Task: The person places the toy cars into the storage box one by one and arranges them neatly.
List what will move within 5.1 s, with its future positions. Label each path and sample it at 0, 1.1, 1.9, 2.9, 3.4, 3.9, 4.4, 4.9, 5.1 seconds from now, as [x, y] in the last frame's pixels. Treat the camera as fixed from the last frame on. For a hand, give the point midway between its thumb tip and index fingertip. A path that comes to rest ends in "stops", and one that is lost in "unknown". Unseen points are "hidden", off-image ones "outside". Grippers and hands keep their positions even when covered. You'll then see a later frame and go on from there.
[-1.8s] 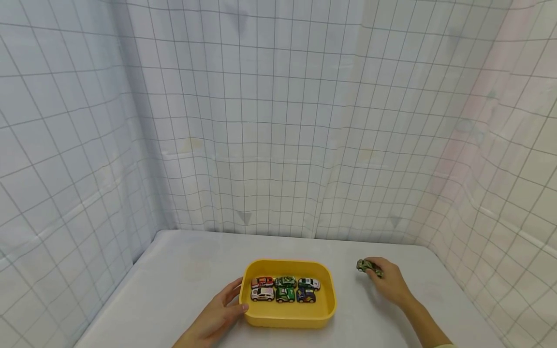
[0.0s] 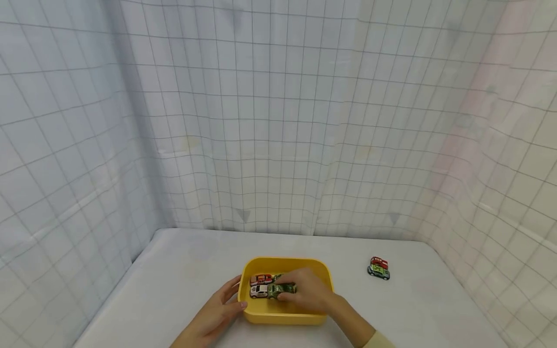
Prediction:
olive camouflage toy car: [278, 290] [259, 304] stops
right hand: [266, 291] [246, 306] [251, 300] [272, 290] [284, 285] [302, 276] [318, 270] [335, 266] [342, 265]

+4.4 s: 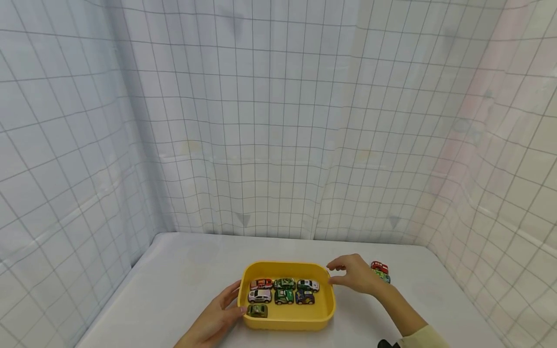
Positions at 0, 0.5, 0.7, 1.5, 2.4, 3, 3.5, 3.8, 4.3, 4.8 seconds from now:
lime green and silver toy car: [381, 276] [380, 276] [379, 276] [377, 276] [380, 275] [378, 270] [369, 267] [364, 266] [357, 265] [348, 268]
right hand: [318, 274] [335, 270] [342, 269] [366, 272] [371, 276] [369, 271] [360, 267] [356, 267] [347, 266] [337, 268]

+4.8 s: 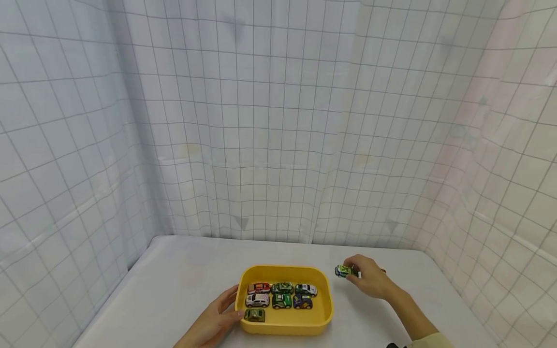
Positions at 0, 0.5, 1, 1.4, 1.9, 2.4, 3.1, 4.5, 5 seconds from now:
lime green and silver toy car: [346, 272] [329, 275] [315, 280] [299, 293] [285, 309] [280, 316] stops
right hand: [335, 271] [319, 275] [304, 281] [288, 296] [275, 309] [269, 316] [269, 315] [290, 300] [300, 293]

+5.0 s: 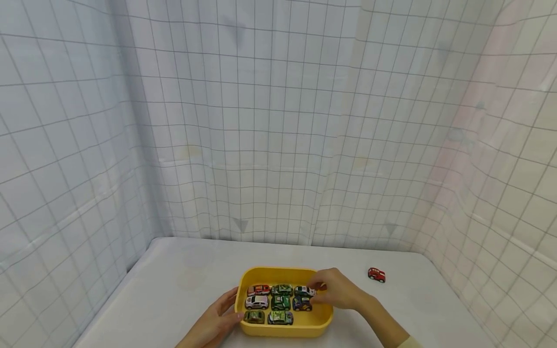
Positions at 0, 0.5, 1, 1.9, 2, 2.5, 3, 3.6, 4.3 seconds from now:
right hand: [299, 295] [307, 288] [314, 284] [331, 281] [333, 280] [345, 275] [360, 269] [368, 271] [368, 273]

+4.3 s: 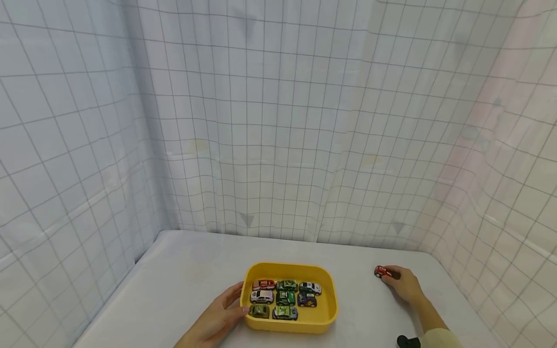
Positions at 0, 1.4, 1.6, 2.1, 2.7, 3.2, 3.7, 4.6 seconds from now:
red toy fire truck: [383, 273] [374, 268] [373, 268] [364, 266] [348, 266] [328, 277] [314, 296] hidden
right hand: [374, 272] [363, 269] [361, 268] [352, 267] [336, 268] [316, 278] [304, 297] unknown

